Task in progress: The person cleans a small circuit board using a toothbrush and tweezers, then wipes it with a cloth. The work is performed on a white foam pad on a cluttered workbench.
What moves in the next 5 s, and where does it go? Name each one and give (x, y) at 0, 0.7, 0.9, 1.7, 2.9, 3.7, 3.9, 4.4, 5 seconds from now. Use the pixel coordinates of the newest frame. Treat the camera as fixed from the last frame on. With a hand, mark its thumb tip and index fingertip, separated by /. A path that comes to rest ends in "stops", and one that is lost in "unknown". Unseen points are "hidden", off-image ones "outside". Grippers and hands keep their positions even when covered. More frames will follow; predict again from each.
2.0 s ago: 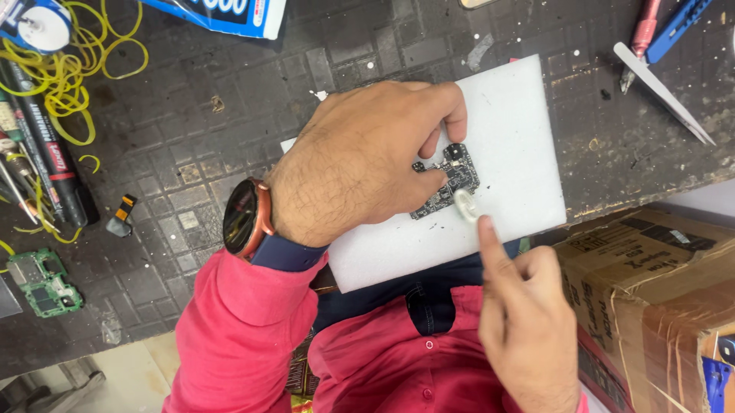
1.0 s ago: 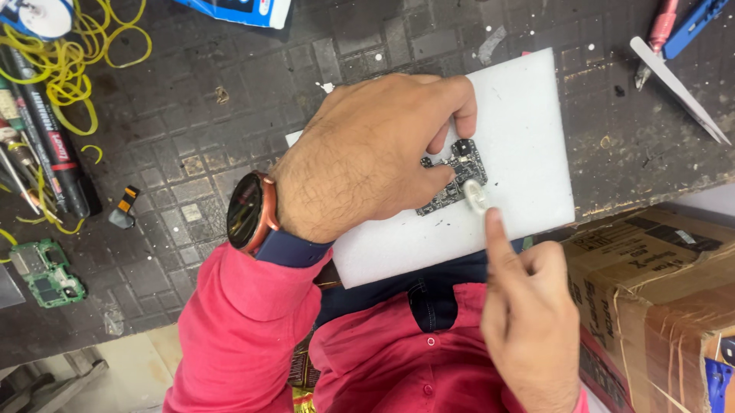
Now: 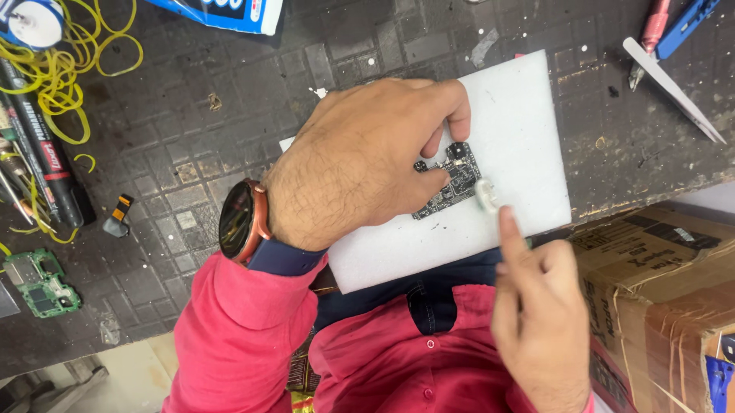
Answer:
white and orange toothbrush: (494, 209) (568, 239) (437, 269) (440, 274) (406, 307) (375, 275) (377, 274) (386, 276) (374, 277)
right hand: (506, 275)/(504, 217) (558, 271)/(580, 205) (478, 319)/(453, 267) (434, 299)/(411, 249) (387, 305)/(382, 260) (377, 266)/(369, 235) (374, 264)/(368, 233) (372, 242)/(393, 235) (368, 241)/(373, 222)

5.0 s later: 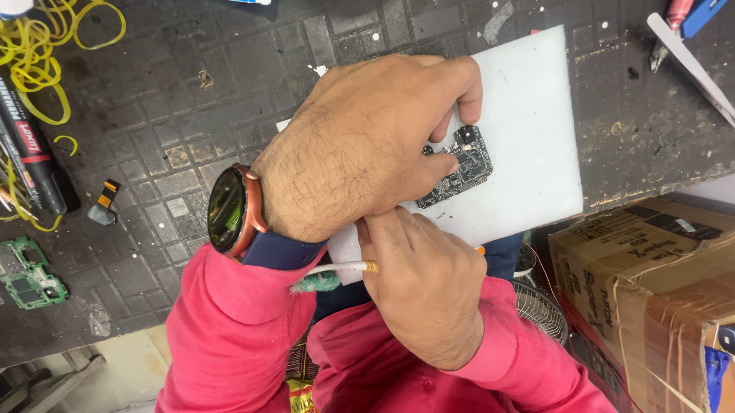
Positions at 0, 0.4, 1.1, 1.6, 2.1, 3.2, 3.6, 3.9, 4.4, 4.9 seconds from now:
white and orange toothbrush: (372, 267) (373, 265) (460, 364) (527, 268) (491, 252) (491, 241) (475, 255) (467, 257) (438, 256) (438, 255)
right hand: (366, 230)/(370, 210) (371, 230)/(385, 228) (427, 325)/(445, 328) (508, 270)/(528, 236) (502, 258)/(508, 239) (495, 256)/(496, 246) (483, 268)/(481, 253) (478, 269)/(474, 256) (456, 272)/(454, 257) (455, 272)/(453, 254)

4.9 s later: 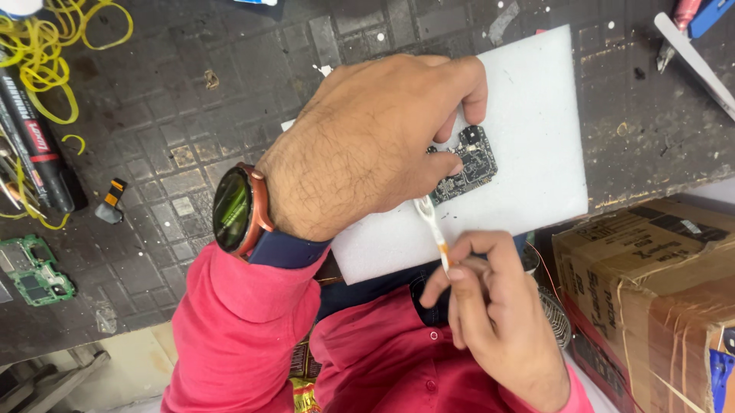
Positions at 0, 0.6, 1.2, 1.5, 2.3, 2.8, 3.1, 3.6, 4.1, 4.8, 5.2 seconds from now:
white and orange toothbrush: (444, 255) (454, 278) (463, 273) (450, 267) (623, 242) (608, 200) (637, 172) (635, 32) stops
small black circuit board: (465, 166) (463, 166) (467, 169) (466, 167) (460, 166) (480, 163) (481, 168) (479, 175) (479, 179) (483, 181) (485, 179)
metal tweezers: (703, 71) (703, 71) (703, 71) (703, 71) (703, 71) (703, 71) (703, 71) (703, 71) outside (663, 273) (652, 283)
white foam pad: (442, 157) (442, 157) (442, 157) (442, 157) (442, 157) (458, 166) stops
left hand: (446, 157)/(467, 108) (445, 159)/(463, 109) (449, 162)/(467, 111) (451, 162)/(464, 111) (442, 198)/(471, 112) (457, 172)/(482, 125) (468, 183)/(480, 147) (453, 194)/(474, 155) (470, 213)/(471, 161) (490, 223)/(473, 162) (491, 218)/(485, 156)
right hand: (461, 273)/(460, 254) (462, 287)/(462, 270) (467, 284)/(470, 267) (458, 283)/(463, 265) (593, 249)/(637, 229) (581, 206)/(614, 187) (610, 171)/(635, 155) (714, 130)/(734, 82) (728, 145)/(728, 132) (608, 246)/(691, 253) (595, 242)/(667, 252)

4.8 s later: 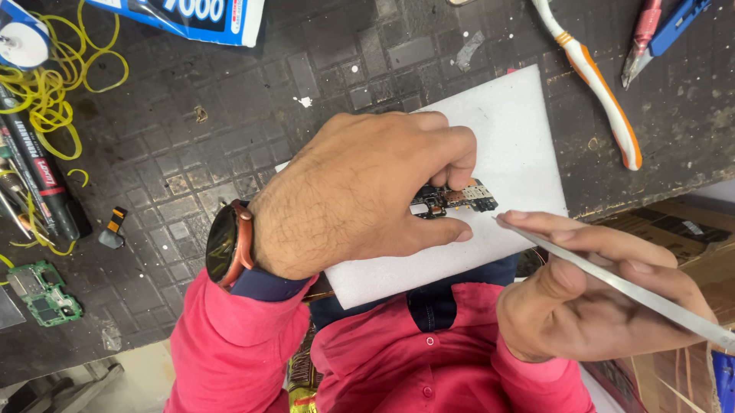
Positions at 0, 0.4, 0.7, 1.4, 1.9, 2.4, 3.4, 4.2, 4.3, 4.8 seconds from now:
small black circuit board: (454, 200) (457, 198) (474, 195) (479, 192) (474, 187) (471, 184) (478, 185) stops
metal tweezers: (620, 283) (607, 294) (617, 281) (592, 293) (632, 227) (628, 242) (631, 237) (620, 246) (622, 255) (625, 219)
left hand: (463, 239)/(444, 182) (464, 234)/(455, 176) (476, 208)/(482, 181) (479, 199)/(489, 179) (472, 198)/(477, 185) (472, 193)/(474, 177) (481, 196)/(485, 180) (477, 200)/(484, 182) stops
right hand: (572, 257)/(652, 262) (558, 255)/(625, 262) (546, 225)/(618, 238) (541, 226)/(567, 229) (555, 199)/(587, 203) (581, 218)/(617, 217) (584, 213)/(629, 209) (562, 217)/(605, 214) (556, 220)/(598, 214) (565, 197)/(594, 200)

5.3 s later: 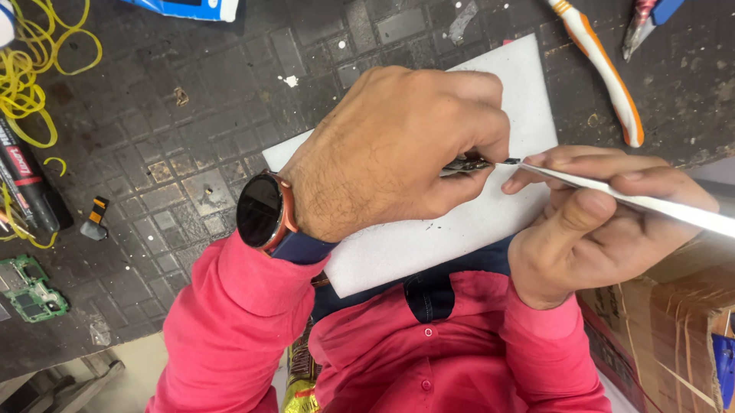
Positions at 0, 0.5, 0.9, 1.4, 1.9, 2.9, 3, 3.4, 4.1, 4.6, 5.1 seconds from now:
metal tweezers: (634, 200) (633, 195) (630, 197) (625, 186) (624, 176) (618, 215) (618, 204) (608, 196) (603, 199) (613, 220) (603, 215)
left hand: (477, 173)/(482, 157) (475, 171)/(478, 156) (479, 173)/(480, 155) (480, 173)/(482, 156) (474, 177)/(480, 159) (460, 170)/(472, 149) (456, 171)/(468, 150) (458, 174)/(465, 152) (458, 179)/(458, 162) (459, 180)/(454, 163) (458, 187)/(455, 168)
right hand: (597, 195)/(629, 177) (595, 198)/(626, 178) (588, 198)/(622, 178) (571, 178)/(608, 167) (580, 178)/(603, 164) (578, 214)/(602, 195) (583, 209)/(609, 191) (575, 207)/(600, 179) (526, 186)/(523, 182) (570, 216)/(560, 181) (553, 218)/(557, 178)

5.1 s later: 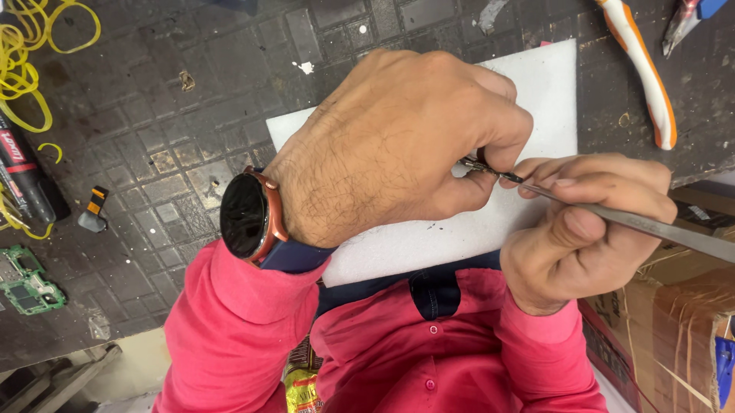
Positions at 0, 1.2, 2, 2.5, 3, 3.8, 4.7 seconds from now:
small black circuit board: (488, 169) (498, 163) (497, 164) (501, 163) (503, 163) (504, 160) (511, 160)
metal tweezers: (637, 223) (645, 214) (662, 216) (662, 216) (658, 224) (670, 226) (664, 235)
left hand: (480, 186)/(480, 166) (486, 177)/(485, 161) (490, 173)/(485, 161) (492, 173)/(491, 154) (494, 170)/(493, 153) (490, 167)/(489, 152) (496, 171)/(499, 152)
right hand: (584, 224)/(585, 180) (592, 209)/(575, 174) (614, 217)/(585, 184) (606, 216)/(586, 174) (573, 194)/(550, 173) (609, 219)/(587, 178) (595, 210)/(575, 169)

